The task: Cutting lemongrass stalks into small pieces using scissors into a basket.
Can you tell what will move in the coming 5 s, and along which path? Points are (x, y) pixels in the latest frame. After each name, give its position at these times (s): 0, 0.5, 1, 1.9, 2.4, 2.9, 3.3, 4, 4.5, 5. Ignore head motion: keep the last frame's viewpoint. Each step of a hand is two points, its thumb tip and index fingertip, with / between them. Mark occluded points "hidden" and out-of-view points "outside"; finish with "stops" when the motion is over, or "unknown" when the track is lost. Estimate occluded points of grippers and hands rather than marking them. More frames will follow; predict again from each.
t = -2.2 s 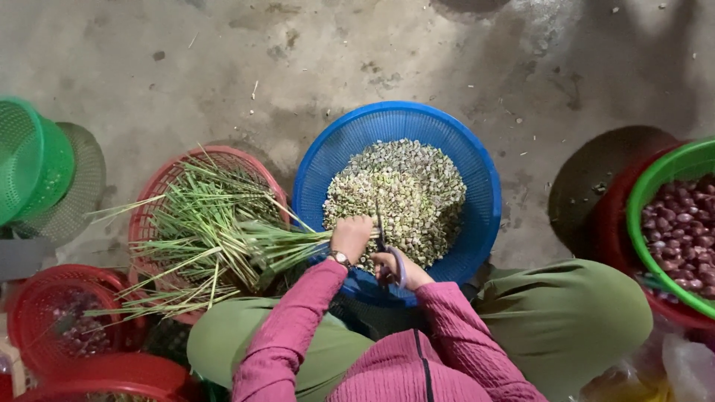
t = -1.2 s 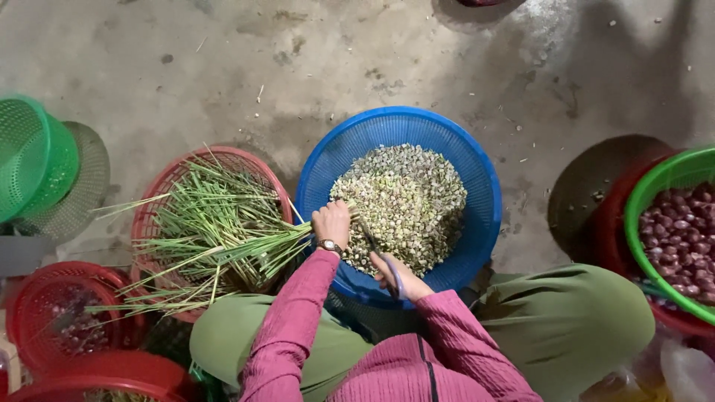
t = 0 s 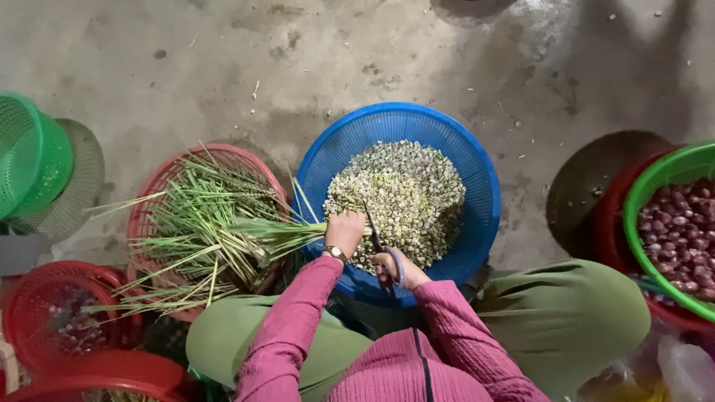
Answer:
scissors with purple handles: (379, 248) (386, 249) (390, 227) (382, 240) (379, 245) (376, 250) (383, 246) (380, 241) (382, 251) (375, 247)
bundle of lemongrass stalks: (304, 233) (308, 237) (323, 261) (303, 229) (293, 209) (292, 223) (298, 225) (305, 233) (303, 225) (290, 224)
left hand: (356, 218)/(356, 224) (362, 225)/(364, 230) (383, 266)/(375, 248) (347, 205)/(353, 209) (333, 193)/(339, 189) (332, 207)/(337, 206) (342, 213)/(346, 214) (348, 217)/(351, 218) (348, 216)/(351, 217) (328, 201)/(330, 202)
right hand: (372, 264)/(377, 272) (374, 256)/(378, 266) (374, 232)/(383, 232) (384, 239)/(375, 250) (383, 240)/(369, 260) (367, 254)/(375, 267) (373, 246)/(379, 260) (368, 244)/(373, 261) (370, 253)/(377, 266) (376, 245)/(373, 270)

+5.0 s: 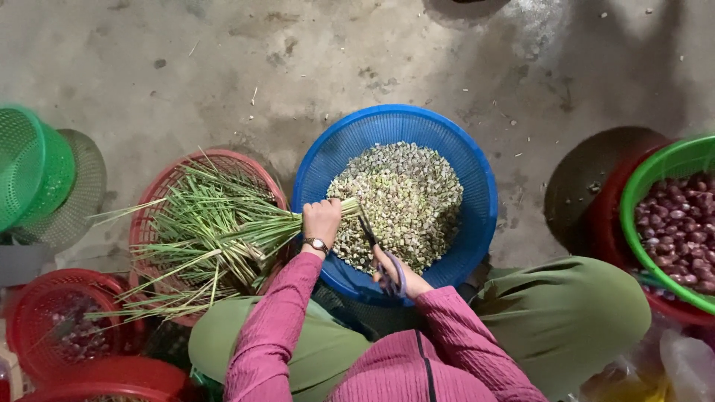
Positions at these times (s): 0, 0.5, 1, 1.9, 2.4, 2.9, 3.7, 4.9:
scissors with purple handles: (375, 247) (378, 245) (383, 247) (375, 250) (378, 250) (392, 227) (372, 241) (377, 251)
bundle of lemongrass stalks: (290, 226) (304, 233) (311, 234) (306, 238) (306, 238) (327, 256) (303, 234) (304, 233)
left hand: (328, 202)/(330, 203) (351, 218)/(352, 216) (354, 222)/(355, 223) (349, 220)/(349, 225) (351, 222)/(352, 228) (375, 260)/(367, 246) (340, 216)/(342, 217) (339, 215)/(341, 219)
right hand: (376, 245)/(373, 270) (367, 245)/(372, 261) (366, 250)/(370, 264) (364, 256)/(370, 265) (364, 254)/(375, 268) (376, 232)/(379, 242) (373, 236)/(368, 254) (365, 256)/(374, 267)

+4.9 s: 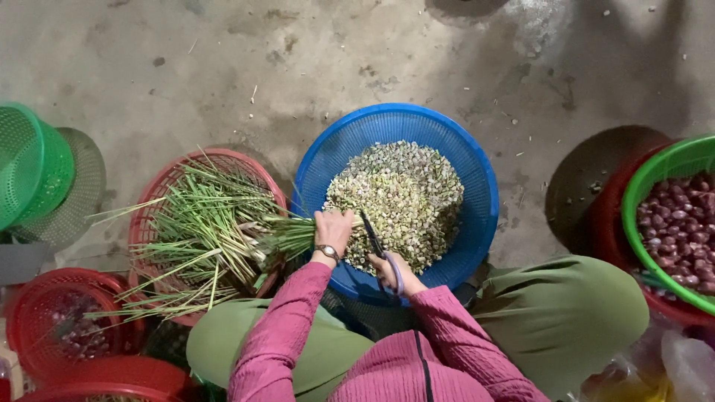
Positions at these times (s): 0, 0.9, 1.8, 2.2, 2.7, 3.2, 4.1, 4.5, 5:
scissors with purple handles: (379, 251) (373, 253) (373, 254) (388, 227) (390, 223) (375, 244) (379, 243) stops
bundle of lemongrass stalks: (306, 233) (309, 236) (310, 237) (322, 253) (328, 252) (306, 236) (318, 240) (304, 238) (316, 239)
left hand: (341, 215)/(342, 219) (343, 217)/(345, 223) (346, 220)/(347, 226) (365, 239)/(367, 217) (357, 249)/(357, 246) (334, 212)/(342, 206) (350, 220)/(354, 219) (335, 211)/(338, 211) (348, 219)/(351, 221)
right hand: (367, 256)/(375, 267) (368, 257)/(375, 266) (364, 261)/(376, 273) (372, 231)/(373, 246) (377, 230)/(377, 235) (372, 239)/(369, 254) (368, 242)/(375, 258) (369, 244)/(373, 263) (365, 254)/(379, 267)

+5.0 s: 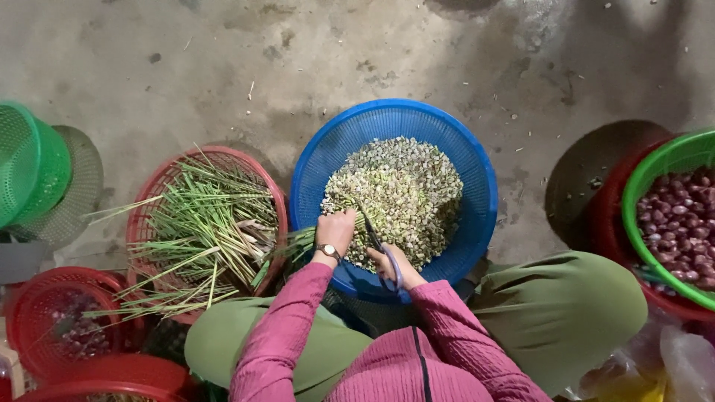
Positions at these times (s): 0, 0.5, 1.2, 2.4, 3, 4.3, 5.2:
scissors with purple handles: (378, 245) (411, 232) (388, 214) stops
bundle of lemongrass stalks: (313, 238) (150, 275) hidden hidden hidden hidden hidden
bundle of lemongrass stalks: hidden hidden hidden hidden hidden (223, 190) (163, 207)
left hand: (345, 217)/(348, 220) (163, 293)/(130, 252) (188, 295)/(188, 286) (178, 325)/(181, 334) (257, 348)/(259, 333) (251, 234)/(246, 234) (206, 252)/(208, 245)
right hand: (363, 252)/(377, 265) (408, 234)/(418, 236) (374, 194)/(349, 200) (193, 317)/(190, 311) (226, 206)/(223, 200) (241, 221)/(245, 214) (191, 247)/(195, 240)

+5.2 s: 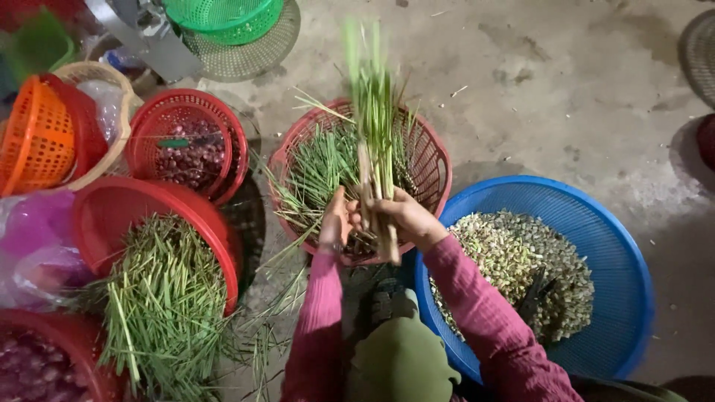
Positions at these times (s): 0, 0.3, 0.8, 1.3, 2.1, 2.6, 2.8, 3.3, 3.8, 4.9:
bundle of lemongrass stalks: (377, 151) (356, 174) (319, 212) (346, 200) (376, 183) (335, 212) (337, 212) (328, 207) (368, 186) (356, 179)
left hand: (340, 195)/(340, 188) (312, 236)/(320, 228) (319, 223)/(309, 215) (226, 259)/(231, 262) (344, 304)/(348, 305) (332, 245)/(324, 236) (322, 240)/(316, 236) (342, 252)/(324, 236) (297, 268)/(302, 258) (254, 185)/(254, 170)
right hand: (367, 201)/(370, 196) (329, 223)/(331, 212) (330, 276)/(332, 278) (340, 257)/(344, 254) (358, 223)/(356, 237) (339, 269)/(332, 279) (336, 272)/(330, 271) (334, 266)/(334, 269) (331, 239)/(330, 224) (377, 222)/(372, 214)

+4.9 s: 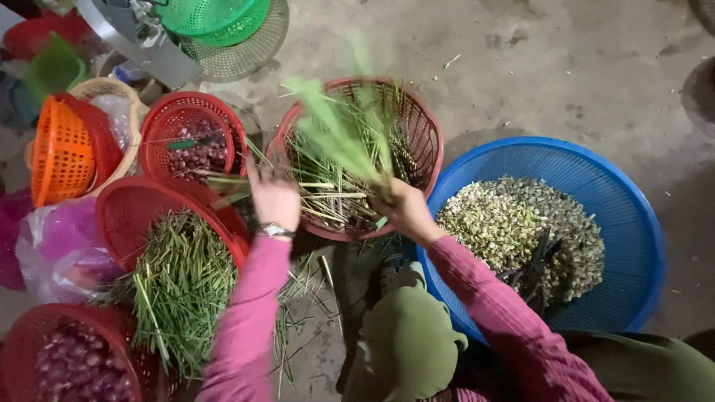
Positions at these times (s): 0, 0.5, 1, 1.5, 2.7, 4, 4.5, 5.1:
scissors with purple handles: (534, 270) (534, 270) (534, 270) (534, 270) (590, 287) (369, 309) (366, 323) (373, 303)
bundle of lemongrass stalks: (357, 151) (451, 150) (405, 180) (327, 231) (334, 273) (286, 322) (301, 345) (302, 333)
left hand: (264, 167)/(262, 153) (350, 185)/(350, 165) (385, 223)/(396, 215) (369, 272)/(421, 239) (352, 270)/(353, 263) (303, 319)/(288, 290) (326, 358)/(335, 347) (323, 335)/(321, 331)
right hand: (381, 190)/(376, 184) (415, 193)/(416, 200) (395, 206)/(393, 236) (386, 262)/(390, 264) (581, 289)/(547, 312) (361, 335)/(373, 297) (373, 357)/(377, 303) (383, 324)/(392, 295)

